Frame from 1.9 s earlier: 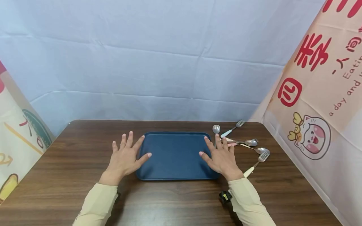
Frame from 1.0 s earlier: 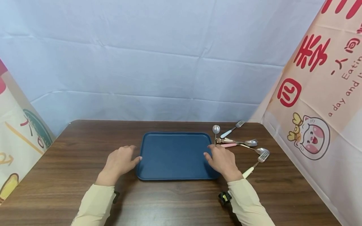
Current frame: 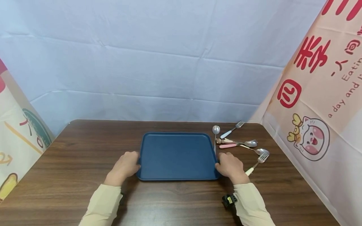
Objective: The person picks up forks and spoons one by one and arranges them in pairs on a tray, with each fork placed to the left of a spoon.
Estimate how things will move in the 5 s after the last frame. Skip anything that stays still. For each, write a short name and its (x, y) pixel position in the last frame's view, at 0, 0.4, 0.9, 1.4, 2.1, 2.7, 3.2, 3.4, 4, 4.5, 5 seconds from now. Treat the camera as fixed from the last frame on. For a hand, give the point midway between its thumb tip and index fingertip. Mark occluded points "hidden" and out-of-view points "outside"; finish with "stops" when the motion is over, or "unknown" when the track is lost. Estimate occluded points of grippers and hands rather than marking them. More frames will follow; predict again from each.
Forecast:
fork with pale yellow handle: (254, 166) (254, 166) (254, 166) (254, 166) (253, 166) (252, 165) (252, 165) (252, 164) (248, 160) (242, 156) (235, 154)
right hand: (222, 162) (231, 163) (242, 167) (248, 173) (248, 175) (248, 175) (248, 174) (248, 174) (245, 171) (240, 167) (233, 165)

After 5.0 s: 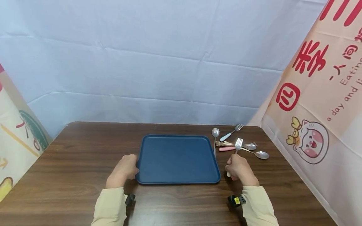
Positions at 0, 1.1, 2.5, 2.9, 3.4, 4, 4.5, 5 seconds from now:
fork with pale yellow handle: (235, 157) (215, 153) (189, 157) (182, 157) (173, 157) (161, 157) (154, 158) (152, 159)
right hand: (234, 168) (215, 164) (190, 167) (184, 168) (174, 168) (163, 169) (156, 169) (154, 171)

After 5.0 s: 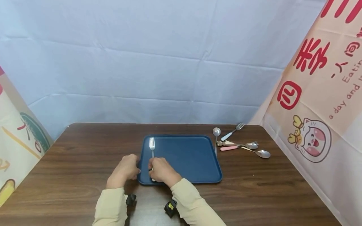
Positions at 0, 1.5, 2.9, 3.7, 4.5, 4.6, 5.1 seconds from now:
right hand: (155, 171) (147, 172) (151, 172) (165, 162) (187, 155) (190, 155) (200, 153)

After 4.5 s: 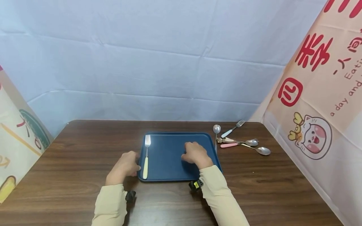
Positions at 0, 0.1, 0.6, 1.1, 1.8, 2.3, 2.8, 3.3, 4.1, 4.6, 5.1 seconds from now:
right hand: (187, 153) (190, 152) (200, 150) (210, 150) (219, 148) (222, 151) (229, 153) (226, 150) (225, 153) stops

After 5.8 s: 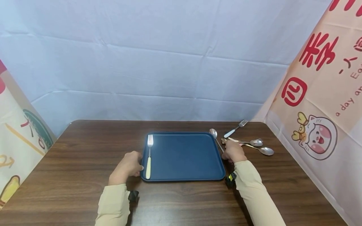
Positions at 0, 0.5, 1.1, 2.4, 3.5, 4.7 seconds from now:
right hand: (230, 155) (231, 153) (232, 153) (235, 153) (234, 153) (224, 147)

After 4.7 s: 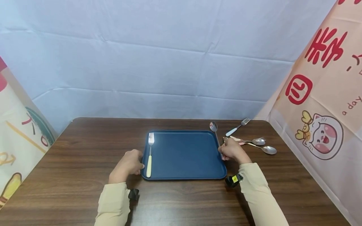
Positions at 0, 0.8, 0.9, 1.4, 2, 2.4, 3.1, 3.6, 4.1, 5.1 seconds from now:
long-handled steel spoon: (218, 142) (203, 143) (201, 143) (192, 147) (182, 150) (177, 151) (167, 152) (164, 153) (161, 154) (160, 154)
right hand: (226, 146) (213, 155) (211, 156) (199, 160) (191, 163) (184, 163) (174, 165) (171, 166) (167, 167) (166, 167)

